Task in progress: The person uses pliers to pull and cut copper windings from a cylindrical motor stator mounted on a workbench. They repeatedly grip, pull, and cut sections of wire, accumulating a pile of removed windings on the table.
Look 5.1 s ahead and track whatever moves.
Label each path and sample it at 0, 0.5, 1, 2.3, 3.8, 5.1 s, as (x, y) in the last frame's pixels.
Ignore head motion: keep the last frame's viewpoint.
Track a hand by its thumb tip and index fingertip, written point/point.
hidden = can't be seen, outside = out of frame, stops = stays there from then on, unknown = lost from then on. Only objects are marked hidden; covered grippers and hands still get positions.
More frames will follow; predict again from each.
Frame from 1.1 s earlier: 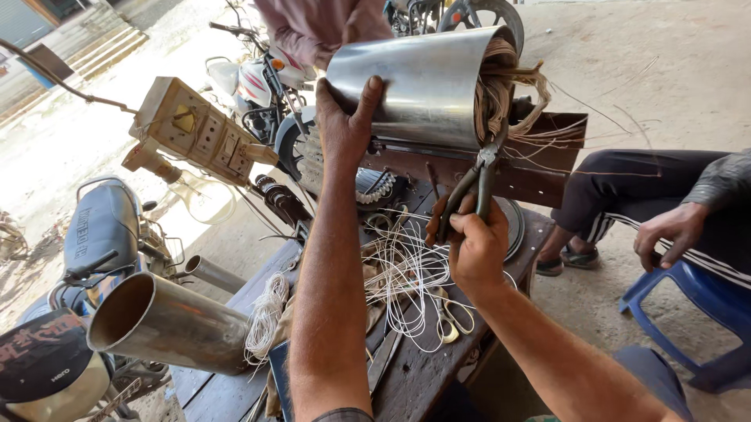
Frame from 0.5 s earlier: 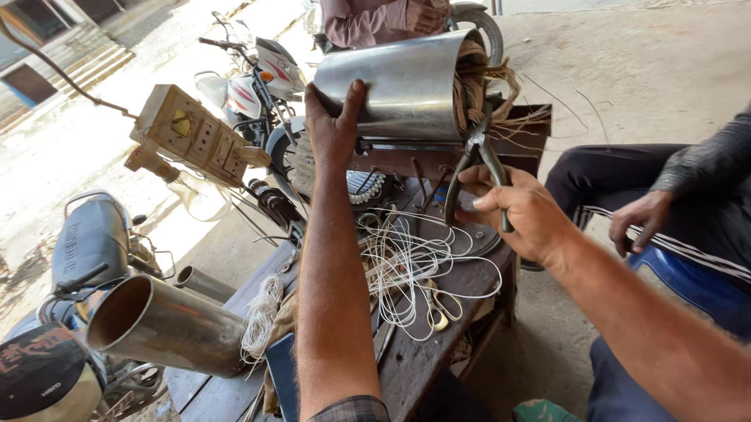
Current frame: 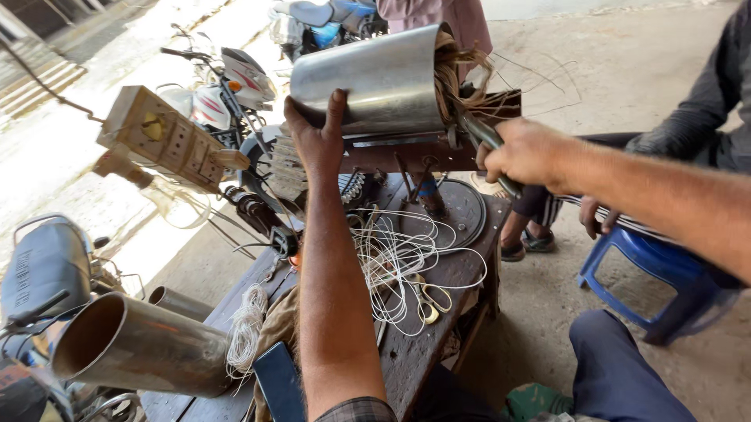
green-handled pliers: (483, 138) (468, 157) (454, 161) (444, 166) (425, 171) (424, 198)
steel cylindrical motor stator with copper windings: (373, 84) (373, 86) (376, 88) hidden (389, 82) (397, 77)
left hand: (339, 95)/(284, 97) (333, 102)/(287, 94) (325, 87)/(290, 85) unknown
right hand: (489, 173)/(483, 165) (480, 189)/(475, 182) (459, 206)/(462, 198) (435, 178)/(430, 188) (408, 179)/(408, 178) (424, 225)/(423, 242)

